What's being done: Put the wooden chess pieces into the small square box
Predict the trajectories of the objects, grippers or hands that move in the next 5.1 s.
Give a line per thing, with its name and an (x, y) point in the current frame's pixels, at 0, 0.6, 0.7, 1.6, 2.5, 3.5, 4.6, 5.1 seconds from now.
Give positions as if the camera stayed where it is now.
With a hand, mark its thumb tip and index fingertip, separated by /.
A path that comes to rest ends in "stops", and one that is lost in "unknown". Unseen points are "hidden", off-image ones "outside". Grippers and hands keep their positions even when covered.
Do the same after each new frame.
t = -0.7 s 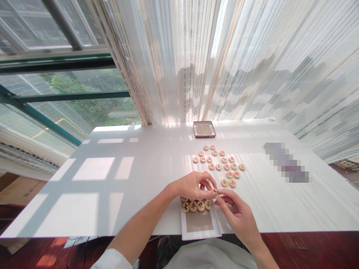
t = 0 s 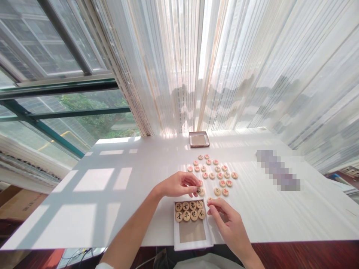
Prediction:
round wooden chess piece with black character: (200, 190) (180, 205) (179, 207) (180, 226) (179, 226) (172, 213) stops
left hand: (200, 191)/(201, 188) (182, 207)/(182, 206) (180, 208)/(181, 206) (181, 226)/(183, 227) (183, 227)/(185, 226) (194, 199)/(191, 198) (190, 200)/(192, 200) (183, 191)/(185, 191)
right hand: (212, 207)/(209, 204) (210, 212)/(206, 210) (208, 214)/(204, 212) (207, 215)/(203, 216) (207, 215)/(204, 216) (208, 213)/(207, 219) (234, 174)/(231, 173) (235, 174)/(233, 173)

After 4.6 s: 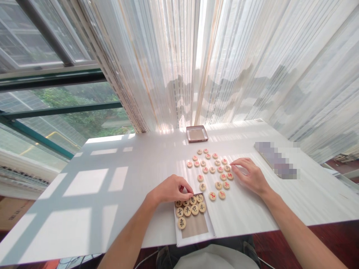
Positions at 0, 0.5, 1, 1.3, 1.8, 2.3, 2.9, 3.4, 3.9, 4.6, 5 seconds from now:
round wooden chess piece with black character: (199, 152) (199, 152) (199, 152) (199, 152) (199, 152) (199, 152) (199, 152) (199, 152) (200, 153) (203, 181) (199, 191)
small square white box: (193, 218) (193, 218) (183, 204) stops
left hand: (191, 196)/(193, 196) (183, 188)/(186, 188) (179, 201)/(177, 186) (176, 207)/(176, 188) (178, 210)/(176, 188) (176, 213)/(177, 188) (175, 209)/(177, 188) (175, 206)/(177, 187) (178, 205)/(173, 187) (191, 184)/(187, 185) (199, 191)/(197, 188)
right hand: (234, 167)/(231, 167) (234, 167)/(233, 166) (235, 166)/(233, 166) (235, 166)/(234, 165) (234, 166)/(230, 164) (217, 173)/(213, 172) (227, 175)/(223, 174) (218, 156)/(214, 155) (202, 152)/(200, 152) (205, 185)/(201, 177) (202, 196)/(199, 191)

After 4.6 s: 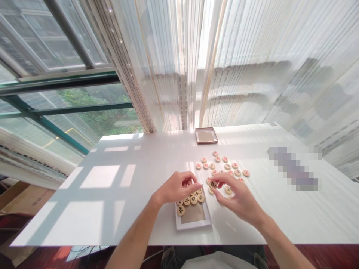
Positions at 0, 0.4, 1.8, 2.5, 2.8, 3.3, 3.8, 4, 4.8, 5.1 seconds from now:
round wooden chess piece with black character: (213, 184) (209, 194) (217, 202) (212, 204) (210, 203) (212, 201) stops
small square white box: (192, 208) (192, 208) (193, 196) stops
left hand: (200, 186)/(196, 187) (209, 193)/(207, 190) (192, 177)/(194, 179) (186, 201)/(188, 179) (188, 195)/(187, 177) (193, 195)/(193, 178) (195, 193)/(194, 178) (195, 192)/(194, 179) (206, 191)/(204, 187) (212, 204)/(210, 199)
right hand: (215, 189)/(212, 180) (211, 200)/(209, 194) (220, 209)/(216, 202) (218, 213)/(209, 208) (216, 211)/(208, 207) (217, 208)/(211, 204) (216, 208)/(211, 205) (216, 208)/(211, 205) (215, 206)/(213, 197) (215, 207)/(212, 198)

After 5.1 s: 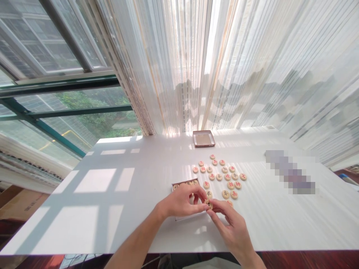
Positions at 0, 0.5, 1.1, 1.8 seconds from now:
round wooden chess piece with black character: (209, 204) (190, 191) (193, 192) (190, 197)
left hand: (208, 209)/(206, 203) (193, 190)/(195, 187) (194, 195)/(196, 191) (193, 197)/(192, 195)
right hand: (211, 212)/(209, 203) (210, 214)/(207, 207) (199, 200)/(194, 194) (196, 203)/(190, 196)

